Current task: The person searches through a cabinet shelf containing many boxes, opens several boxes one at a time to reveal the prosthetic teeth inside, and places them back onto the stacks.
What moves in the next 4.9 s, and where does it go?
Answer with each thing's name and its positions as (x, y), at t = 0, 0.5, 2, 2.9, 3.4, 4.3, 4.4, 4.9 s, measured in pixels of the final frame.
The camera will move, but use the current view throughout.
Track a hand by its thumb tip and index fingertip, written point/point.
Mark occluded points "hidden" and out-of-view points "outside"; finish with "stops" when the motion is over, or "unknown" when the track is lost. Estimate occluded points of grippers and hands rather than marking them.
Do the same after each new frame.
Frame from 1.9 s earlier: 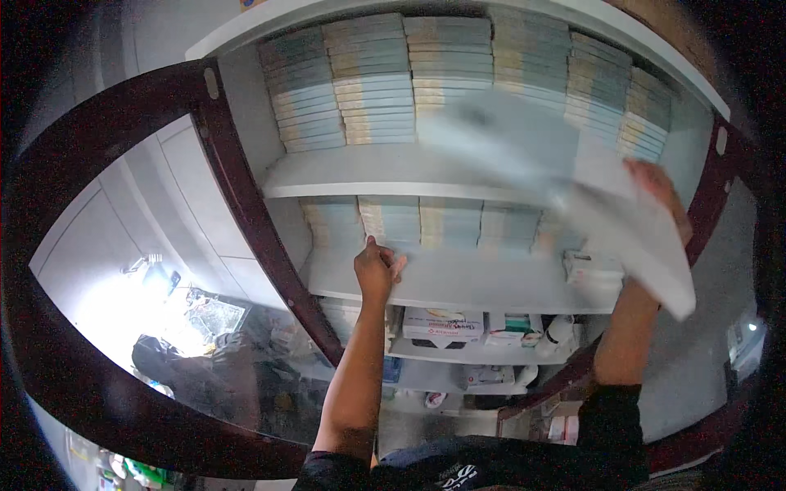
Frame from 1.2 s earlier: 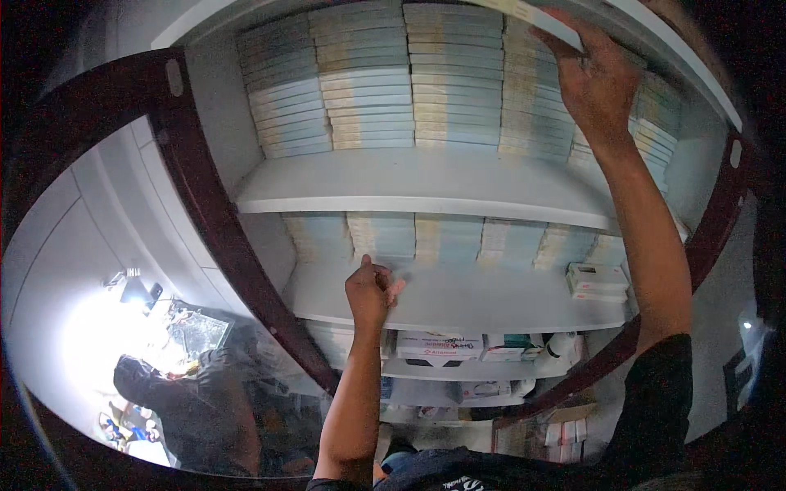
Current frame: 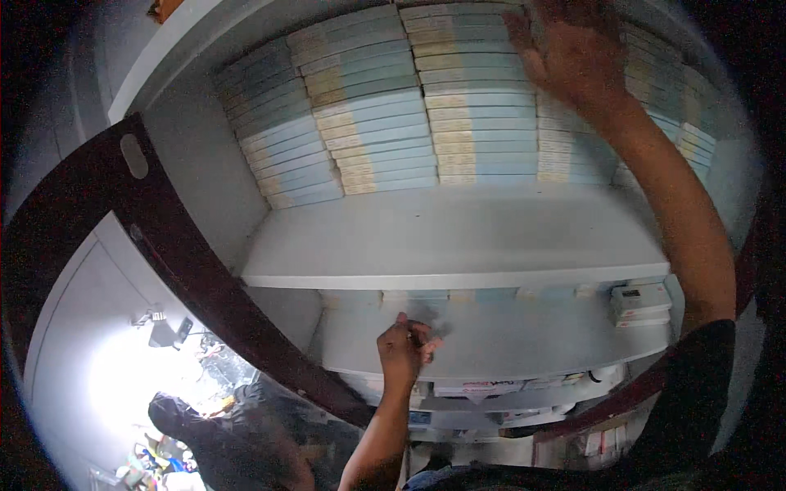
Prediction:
pink denture: (429, 349) (429, 351) (409, 355) (399, 350) (402, 351) (420, 355) stops
left hand: (398, 313)/(423, 331) (405, 319)/(427, 334) (378, 317)/(401, 335) (366, 314)/(392, 329) (383, 320)/(395, 330) (411, 326)/(415, 337) stops
right hand: (513, 24)/outside (468, 67)/outside (541, 102)/(529, 43) (526, 108)/(518, 62) (535, 96)/(523, 60) (604, 69)/(602, 69) (601, 68)/(598, 67) (580, 106)/(589, 93)

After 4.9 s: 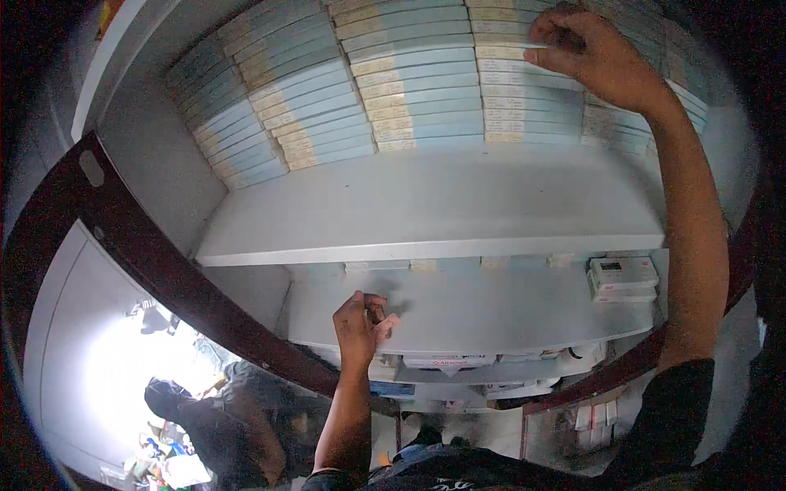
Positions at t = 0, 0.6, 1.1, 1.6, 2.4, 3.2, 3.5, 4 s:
pink denture: (386, 327) (389, 328) (397, 319) (405, 310) stops
left hand: (373, 294)/(381, 304) (376, 289)/(386, 313) (435, 296)/(417, 282) (340, 48)/(312, 14) (370, 67)/outside (368, 58)/(330, 54) (357, 53)/(317, 53) (352, 45)/outside
right hand: (533, 55)/(550, 44) (534, 55)/(544, 52) (537, 54)/(547, 49) (518, 67)/(517, 55) (487, 105)/(446, 60) (486, 91)/(436, 41) (492, 98)/(448, 41) (491, 98)/(436, 38)

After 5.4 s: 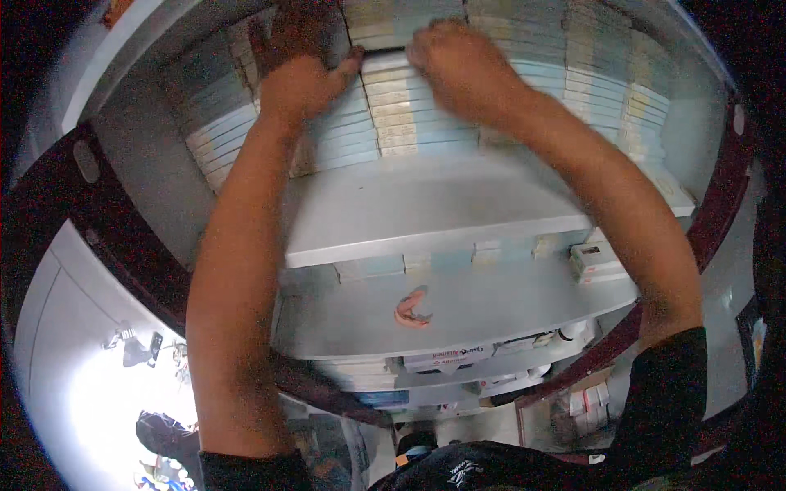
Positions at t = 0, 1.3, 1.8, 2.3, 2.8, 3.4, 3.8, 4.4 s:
pale blue and white flat box: (395, 60) (618, 312) (483, 369) (449, 378) (450, 380) (440, 389) (436, 395) (432, 395)
black foam sheet: hidden hidden hidden hidden (448, 396) (436, 393) (421, 430) (414, 421)
bunch of stacked pale blue boxes: (395, 21) (410, 31) hidden hidden hidden hidden hidden hidden
left hand: (360, 52)/outside (356, 56)/outside (436, 379)/(468, 360) (411, 384)/(450, 362) (411, 384)/(446, 362) (449, 406)/(461, 368) (394, 391)/(434, 363) (399, 389)/(434, 361)
right hand: (439, 75)/(429, 67) (695, 338)/(719, 304) (558, 373)/(565, 353) (502, 428)/(511, 345) (522, 386)/(516, 346) (537, 375)/(557, 352) (501, 396)/(505, 384) (468, 431)/(463, 401)

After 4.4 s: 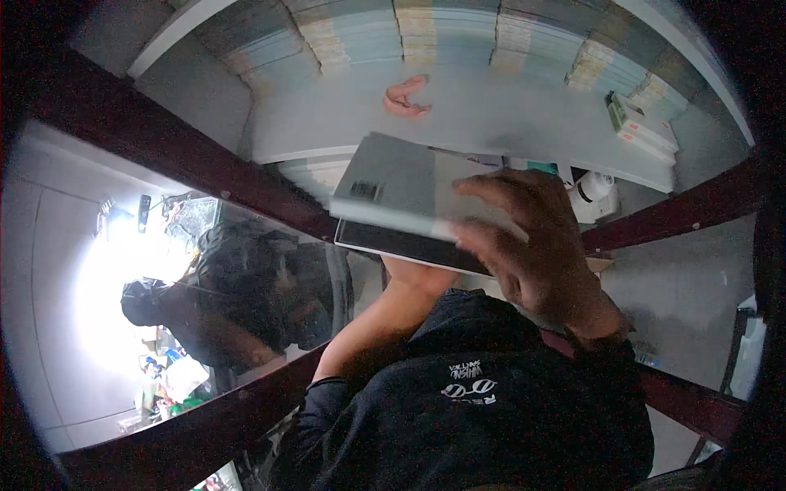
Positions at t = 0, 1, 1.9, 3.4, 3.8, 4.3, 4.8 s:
pale blue and white flat box: (424, 209) (418, 199) (411, 207) (426, 220) (436, 216) (495, 207) (519, 187)
black foam sheet: (399, 245) (413, 201) (408, 209) (420, 169) (448, 138) (526, 101) (553, 104)
left hand: (383, 199)/(431, 166) (379, 180)/(426, 135) (377, 185)/(430, 142) (369, 198)/(418, 170) (381, 200)/(435, 169) (439, 183)/(498, 164) (463, 158)/(522, 145)
right hand: (466, 266)/(465, 217) (475, 259)/(456, 192) (469, 245)/(483, 228) (506, 176)/(515, 167) (525, 116)/(528, 110) (582, 77)/(576, 73) (587, 91)/(588, 78)

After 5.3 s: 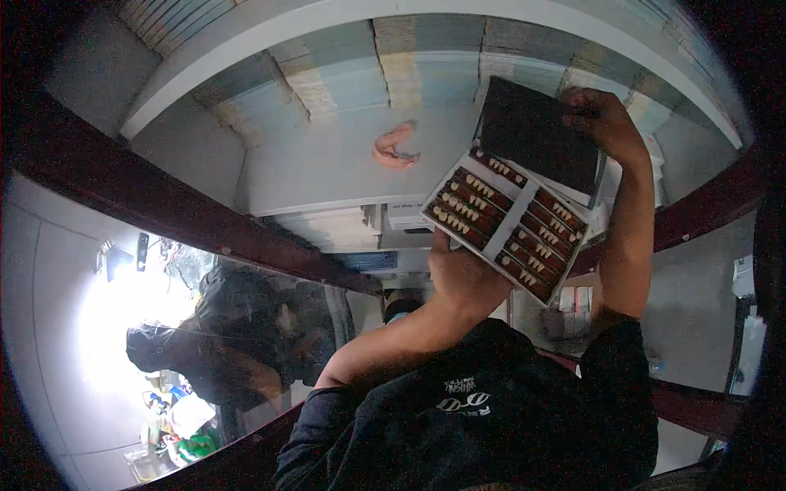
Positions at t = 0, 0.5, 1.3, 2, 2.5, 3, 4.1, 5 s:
pale blue and white flat box: (511, 223) (510, 221) (505, 222) (502, 227) (499, 226) (497, 223) (488, 218) (481, 224)
black foam sheet: (540, 135) (534, 138) (542, 136) (538, 140) (534, 141) (531, 138) (464, 252) hidden
left hand: (441, 212)/(492, 187) (444, 212)/(493, 189) (437, 215)/(485, 193) (435, 220)/(483, 196) (431, 223)/(477, 199) (426, 222)/(475, 196) (419, 223)/(472, 197) (408, 239)/(457, 210)
right hand: (566, 119)/(568, 108) (548, 132)/(554, 111) (589, 188)/(594, 179) (584, 204)/(586, 195) (587, 173)/(591, 166) (581, 133)/(586, 122) (524, 296)/(531, 254) (503, 300)/(495, 274)

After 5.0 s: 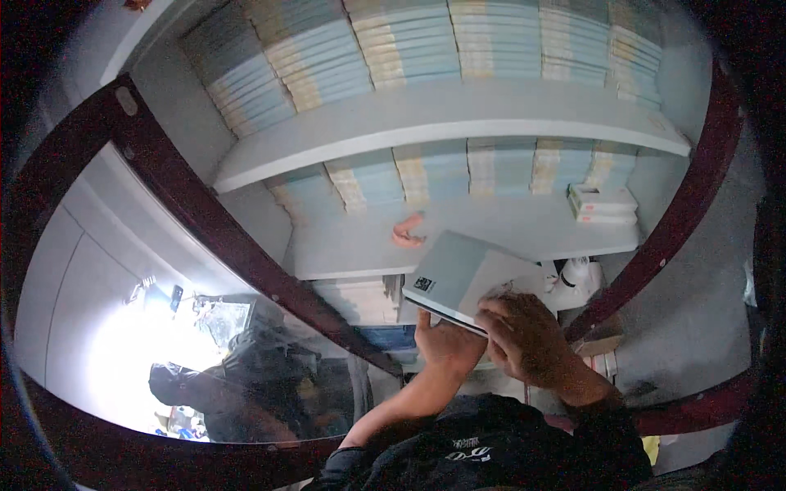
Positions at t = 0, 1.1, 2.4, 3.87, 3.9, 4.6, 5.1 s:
pale blue and white flat box: (473, 285) (461, 280) (459, 285) outside outside outside (676, 27)
left hand: (419, 303)/(456, 277) (395, 295)/(438, 267) (410, 286)/(427, 266) outside outside outside outside
right hand: (495, 342)/(483, 317) (487, 340)/(487, 311) (499, 346)/(469, 320) (595, 9)/outside (596, 10)/outside (625, 19)/(634, 1) (704, 97)/(715, 88)

